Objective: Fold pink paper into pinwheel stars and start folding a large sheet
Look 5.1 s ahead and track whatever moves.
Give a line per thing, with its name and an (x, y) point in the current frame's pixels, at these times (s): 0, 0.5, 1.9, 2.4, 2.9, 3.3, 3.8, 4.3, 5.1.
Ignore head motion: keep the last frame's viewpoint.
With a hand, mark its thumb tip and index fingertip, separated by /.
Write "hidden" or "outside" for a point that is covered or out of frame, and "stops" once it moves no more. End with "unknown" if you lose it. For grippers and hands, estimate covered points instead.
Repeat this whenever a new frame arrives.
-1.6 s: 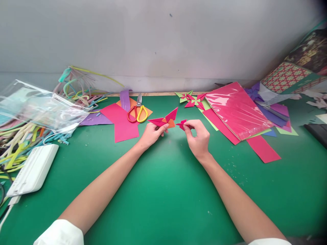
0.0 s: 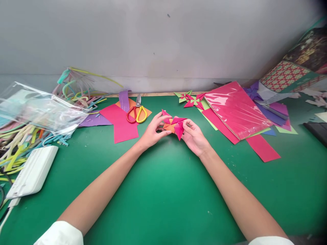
pink and orange origami pinwheel star: (171, 124) (171, 124) (168, 122) (170, 124) (165, 119) (167, 121) stops
small folded pink paper piece: (179, 131) (179, 132) (174, 129) (175, 130) (172, 128) (173, 131) (174, 134) (174, 131) (177, 129)
left hand: (172, 132)/(171, 117) (172, 134)/(172, 130) (170, 132)/(167, 130) (171, 134)/(169, 132) (169, 129)/(165, 127) (171, 132)/(168, 130) (171, 133)/(168, 126) (172, 132)/(168, 126) (168, 125)/(172, 125)
right hand: (183, 124)/(184, 127) (183, 125)/(184, 127) (178, 129)/(179, 130) (176, 131)/(176, 132) (175, 128)/(176, 128) (174, 130)/(174, 132) (175, 131)/(175, 135) (174, 129)/(173, 129) (175, 130)/(176, 121)

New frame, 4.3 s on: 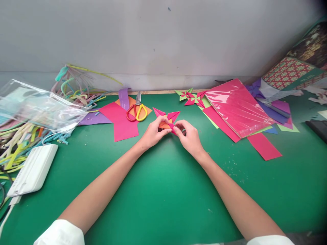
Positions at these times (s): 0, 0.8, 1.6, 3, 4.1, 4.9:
pink and orange origami pinwheel star: (167, 120) (169, 119) (171, 122) (172, 132) (170, 124) (170, 124)
small folded pink paper piece: (174, 129) (178, 127) (181, 127) hidden hidden hidden
left hand: (172, 130)/(169, 124) (169, 124)/(172, 124) (172, 128)/(172, 114) (170, 126)/(171, 120) (169, 126)/(169, 110) (170, 128)/(170, 110)
right hand: (174, 127)/(174, 128) (175, 128)/(176, 119) (174, 128)/(173, 125) (176, 129)/(172, 122) (174, 127)/(175, 128) (175, 127)/(176, 130)

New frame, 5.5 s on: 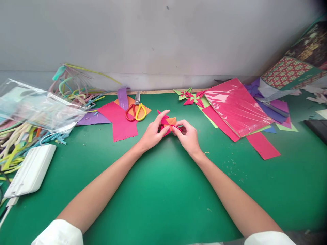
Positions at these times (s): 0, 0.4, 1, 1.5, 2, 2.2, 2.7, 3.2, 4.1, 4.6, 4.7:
left hand: (169, 128)/(169, 111) (166, 123)/(163, 109) (168, 125)/(167, 110) (169, 126)/(168, 111) (169, 126)/(168, 111) (169, 126)/(168, 111) (168, 125)/(167, 110) (169, 127)/(169, 110) (166, 122)/(161, 107) (166, 123)/(163, 108) (168, 125)/(165, 109)

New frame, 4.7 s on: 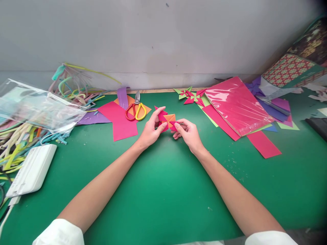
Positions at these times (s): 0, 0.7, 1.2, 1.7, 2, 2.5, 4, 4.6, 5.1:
pink and orange origami pinwheel star: (169, 120) (168, 119) (171, 128) (173, 132) (172, 131) (173, 131) (176, 126) stops
left hand: (168, 124)/(165, 108) (168, 124)/(152, 101) (169, 128)/(168, 129) (167, 122)/(169, 114) (173, 127)/(172, 119) (173, 125)/(173, 126) (172, 123)/(166, 124) (177, 130)/(173, 130) (178, 131)/(174, 132)
right hand: (175, 124)/(174, 125) (181, 119)/(176, 120) (184, 117)/(180, 116) (176, 127)/(179, 110) (173, 127)/(176, 113) (176, 125)/(177, 127) (180, 122)/(179, 120) (177, 124)/(178, 124) (175, 126)/(177, 127)

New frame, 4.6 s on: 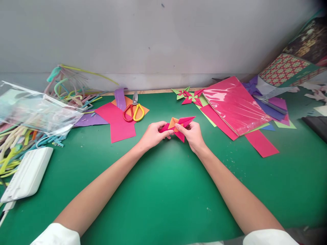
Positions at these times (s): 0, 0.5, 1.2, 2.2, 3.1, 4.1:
left hand: (175, 131)/(171, 131) (175, 131)/(172, 133) (175, 130)/(173, 133) (174, 131)/(172, 136) (169, 123)/(172, 129) (171, 126)/(170, 129)
right hand: (175, 124)/(176, 125) (173, 126)/(175, 128) (173, 126)/(174, 127) (174, 125)/(175, 125) (179, 121)/(179, 122) (180, 120)/(175, 124)

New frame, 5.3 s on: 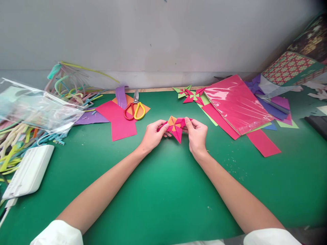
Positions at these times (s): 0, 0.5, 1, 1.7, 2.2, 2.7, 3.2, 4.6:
pink and orange origami pinwheel star: (175, 127) (176, 123) (176, 123) (168, 120) (178, 122) (176, 124) (169, 121) (172, 128)
left hand: (171, 124)/(171, 126) (170, 122)/(170, 124) (172, 125)/(171, 127) (169, 122)/(166, 125) (168, 122)/(169, 119) (164, 122)/(160, 110) (164, 120)/(167, 120) (170, 122)/(168, 127)
right hand: (186, 117)/(181, 121) (179, 120)/(177, 120) (178, 121)/(177, 121) (172, 125)/(172, 130) (180, 119)/(178, 120) (176, 129)/(176, 122) (185, 118)/(181, 107) (174, 125)/(172, 125)

